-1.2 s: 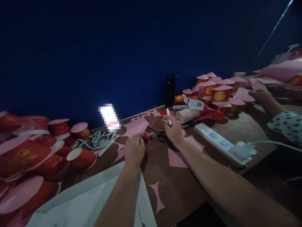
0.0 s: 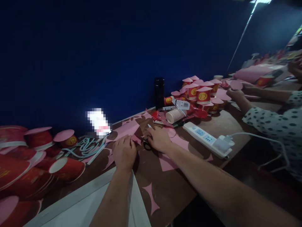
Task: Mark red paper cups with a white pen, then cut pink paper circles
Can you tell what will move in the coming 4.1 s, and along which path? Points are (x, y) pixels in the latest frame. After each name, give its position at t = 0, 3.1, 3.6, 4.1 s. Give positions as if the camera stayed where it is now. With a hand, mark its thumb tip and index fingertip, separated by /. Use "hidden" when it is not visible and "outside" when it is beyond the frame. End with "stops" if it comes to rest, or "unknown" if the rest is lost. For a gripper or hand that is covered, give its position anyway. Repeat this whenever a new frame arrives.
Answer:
black-handled scissors: (146, 144) hidden hidden (154, 119)
pink paper sheet with drawn circle: (128, 131) (137, 133) stops
left hand: (132, 140)/(132, 136) (123, 134)/(127, 130) (115, 134)/(125, 134) (131, 135)/(133, 136)

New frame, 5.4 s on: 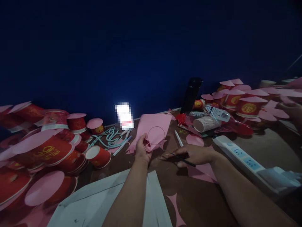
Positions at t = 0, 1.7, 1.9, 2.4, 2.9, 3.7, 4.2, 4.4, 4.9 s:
black-handled scissors: (177, 157) (177, 157) (178, 149) (182, 136) (182, 136) (179, 136) (173, 144) (173, 144) (169, 147)
pink paper sheet with drawn circle: (153, 131) (158, 132) (157, 130) (161, 132) (163, 131) (162, 135) (152, 129) stops
pink paper offcut: hidden (170, 157) (176, 175) stops
left hand: (146, 134)/(147, 133) (151, 132)/(150, 139) (150, 132)/(149, 136) (159, 137)/(157, 139) (161, 136)/(159, 142) (167, 140)/(166, 139) (155, 133)/(152, 132) (156, 133)/(154, 132) (159, 135)/(154, 135)
right hand: (182, 167)/(171, 158) (179, 166)/(171, 160) (179, 157)/(170, 151) (173, 140)/(172, 132) (174, 140)/(174, 132) (172, 143)/(171, 138) (168, 147)/(166, 150) (167, 150)/(163, 147) (165, 156)/(160, 146)

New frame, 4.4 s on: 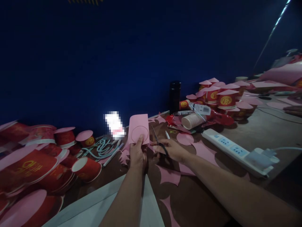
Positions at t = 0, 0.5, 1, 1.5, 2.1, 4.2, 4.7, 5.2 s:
right hand: (153, 149)/(152, 147) (152, 155)/(149, 147) (152, 150)/(149, 146) (151, 150)/(150, 147) (151, 149)/(150, 147) (150, 151)/(150, 148) (151, 149)/(151, 147) (152, 149)/(152, 146)

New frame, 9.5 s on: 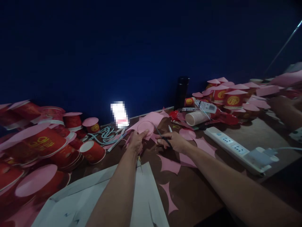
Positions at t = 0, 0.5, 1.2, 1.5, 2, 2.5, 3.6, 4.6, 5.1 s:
pink paper sheet with drawn circle: (148, 125) (148, 126) (148, 126) (148, 126) (148, 126) (147, 127) (146, 129) (147, 132) (147, 132)
right hand: (157, 142)/(156, 141) (157, 141)/(156, 139) (157, 140)/(156, 138) (157, 140)/(156, 139) (158, 141)/(156, 140) (158, 140)/(156, 140) (159, 145)/(159, 146) (158, 143)/(157, 145) (158, 142)/(162, 148)

